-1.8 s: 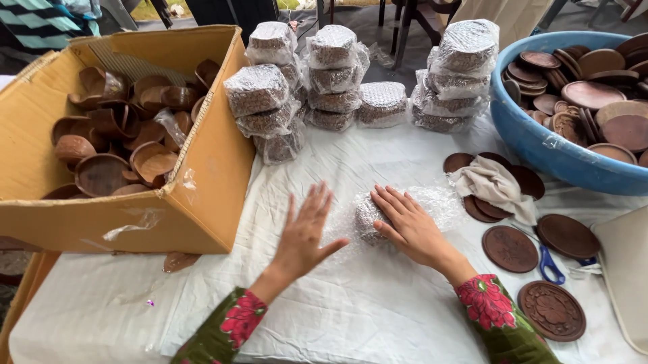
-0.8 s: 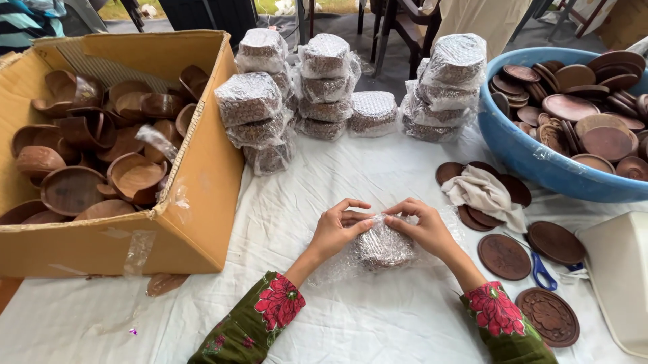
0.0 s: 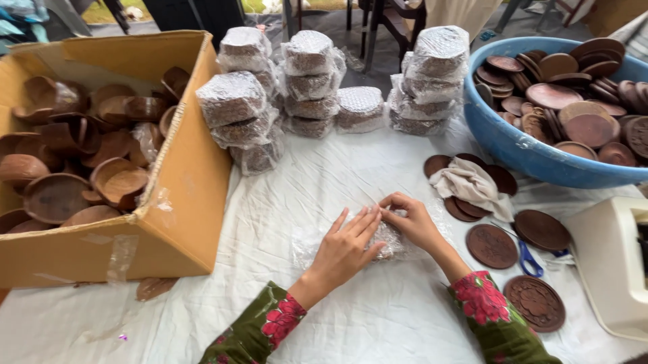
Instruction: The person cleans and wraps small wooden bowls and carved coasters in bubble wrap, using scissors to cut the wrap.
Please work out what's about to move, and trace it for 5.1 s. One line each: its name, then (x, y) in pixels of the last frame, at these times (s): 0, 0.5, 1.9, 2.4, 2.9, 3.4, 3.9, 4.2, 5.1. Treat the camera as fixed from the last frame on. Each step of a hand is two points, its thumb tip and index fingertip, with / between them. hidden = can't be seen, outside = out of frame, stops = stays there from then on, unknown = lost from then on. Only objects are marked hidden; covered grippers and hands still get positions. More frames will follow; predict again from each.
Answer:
wooden coaster set in bubble wrap: (379, 237) (381, 234) (367, 240) (363, 236) (360, 237) (360, 240) (364, 239) (364, 234) (353, 216)
left hand: (383, 248)/(378, 218) (381, 246)/(374, 214) (361, 233)/(358, 220) (366, 245)/(362, 215) (366, 242)/(361, 222) (367, 244)/(362, 224) (370, 249)/(359, 218) (359, 238)/(357, 226) (376, 281)/(370, 281)
right hand: (382, 212)/(380, 208) (425, 211)/(440, 194) (375, 236)/(376, 214) (374, 240)/(375, 222) (380, 234)/(381, 209) (379, 235)/(376, 228) (378, 232)/(374, 222) (380, 224)/(370, 208) (353, 238)/(351, 217)

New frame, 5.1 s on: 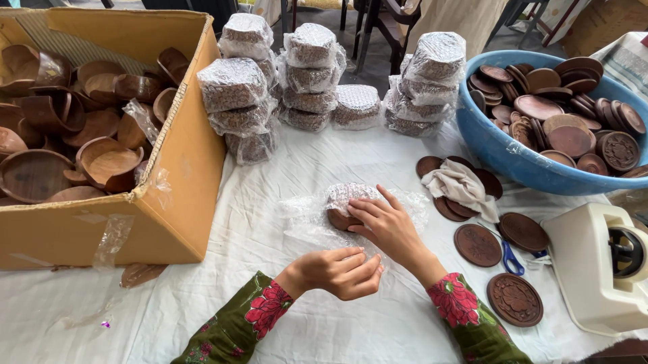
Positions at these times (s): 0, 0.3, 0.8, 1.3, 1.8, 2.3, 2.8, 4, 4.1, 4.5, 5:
wooden coaster set in bubble wrap: (352, 207) (353, 208) (352, 218) (350, 219) (355, 222) (356, 228) (356, 228) (350, 227) stops
left hand: (376, 270)/(370, 269) (370, 258)/(367, 257) (363, 189)/(351, 186) (354, 188)/(344, 186) (363, 191)/(351, 186) (358, 224)/(359, 192) (356, 238)/(361, 231) (326, 208)/(315, 179) (317, 220)/(308, 176) (344, 205)/(332, 185) (341, 208)/(338, 206)
right hand: (351, 229)/(351, 208) (365, 231)/(354, 218) (390, 227)/(358, 211) (365, 221)/(368, 200) (367, 226)/(371, 193) (373, 259)/(371, 249) (371, 254)/(370, 238) (357, 205)/(361, 204) (356, 204)/(361, 205) (354, 209)/(360, 205) (357, 207)/(356, 201)

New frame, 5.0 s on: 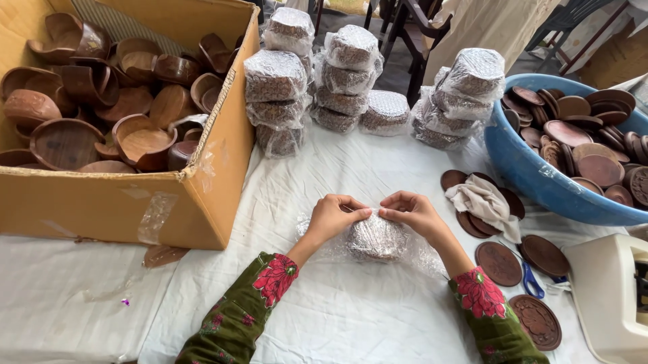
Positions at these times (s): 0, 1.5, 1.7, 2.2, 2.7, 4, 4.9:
wooden coaster set in bubble wrap: (377, 237) (386, 222) (387, 224) (394, 222) stops
left hand: (369, 212)/(364, 210) (394, 225)/(387, 207) (392, 224)/(388, 215) stops
right hand: (384, 212)/(382, 206) (399, 218)/(405, 214) (398, 217)/(401, 210) (602, 269)/(620, 269) outside outside outside

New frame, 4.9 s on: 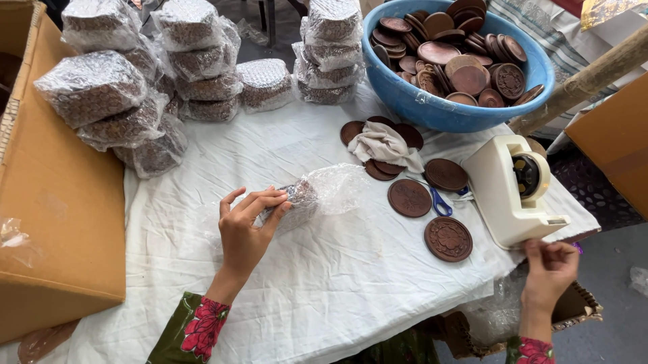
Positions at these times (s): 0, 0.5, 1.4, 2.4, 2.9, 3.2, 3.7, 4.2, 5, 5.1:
wooden coaster set in bubble wrap: (289, 203) (287, 206) (278, 217) (274, 216) (272, 215) (272, 217) (279, 211) (281, 208) (278, 214) (273, 214)
piece of clear tape: (531, 244) (425, 255) (272, 206) hidden hidden hidden hidden hidden hidden hidden
left hand: (287, 203)/(283, 201) (286, 205)/(281, 203) (287, 212)/(279, 204) (286, 214)/(280, 202) (286, 213)/(278, 209) (293, 217)/(280, 211) (290, 217)/(282, 205) (292, 216)/(255, 181) (291, 215)/(261, 184) (291, 214)/(264, 185)
right hand: (530, 244)/(546, 253) (435, 256)/(436, 251) (294, 209)/(275, 200) (293, 218)/(281, 204) (294, 213)/(270, 198) (296, 211)/(265, 196) (288, 200)/(269, 180) (293, 199)/(275, 177) (310, 202)/(291, 196) (305, 208)/(286, 200)

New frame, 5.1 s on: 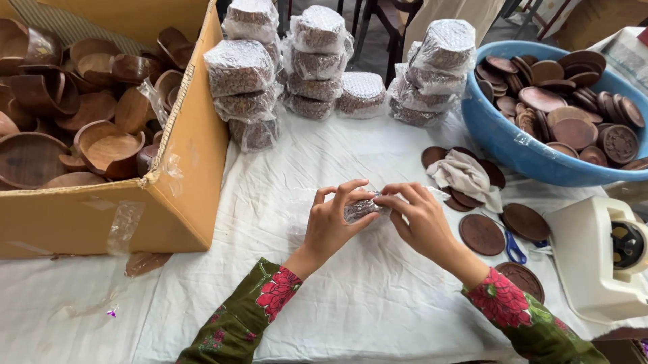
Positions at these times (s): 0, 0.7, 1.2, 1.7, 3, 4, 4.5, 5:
wooden coaster set in bubble wrap: (362, 209) (359, 201) (358, 195) (378, 214) (375, 215) (378, 211) (357, 208) (344, 202)
left hand: (376, 215)/(363, 181) (360, 199)/(345, 190) (344, 185)/(331, 181) (355, 204)/(338, 193) (362, 166)/(343, 146) (429, 233)/(420, 189) (338, 243)/(355, 166) (419, 245)/(396, 189)
right hand: (390, 213)/(376, 201) (442, 174)/(429, 159) (381, 203)/(401, 168) (403, 186)/(410, 174) (387, 208)/(376, 182) (520, 190)/(522, 185) (521, 242)/(545, 231) (520, 251)/(543, 228)

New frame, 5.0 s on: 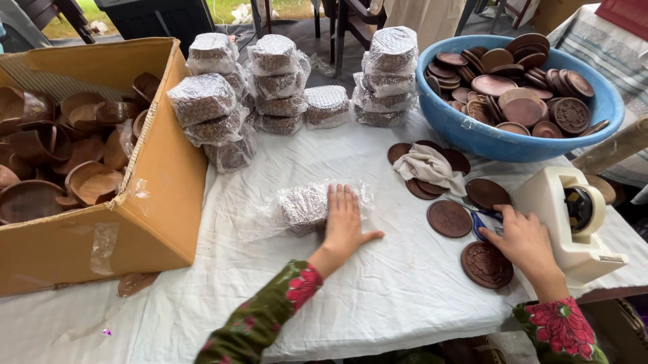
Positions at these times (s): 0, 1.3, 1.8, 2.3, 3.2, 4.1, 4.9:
wooden coaster set in bubble wrap: (307, 207) (312, 229) (313, 224) (309, 230) (312, 229) stops
blue-handled scissors: (480, 220) (491, 224) (363, 185) (351, 169) (355, 204) (358, 199) (356, 198)
left hand: (383, 238)/(356, 188) (323, 195)/(296, 179) (316, 176)/(311, 174) (325, 189)/(313, 166) (325, 186)/(317, 168) stops
right hand: (481, 230)/(500, 206) (493, 239)/(514, 230) (350, 199)/(370, 179) (347, 187)/(352, 167) (359, 216)/(375, 216) (365, 212)/(380, 213) (362, 212)/(380, 207)

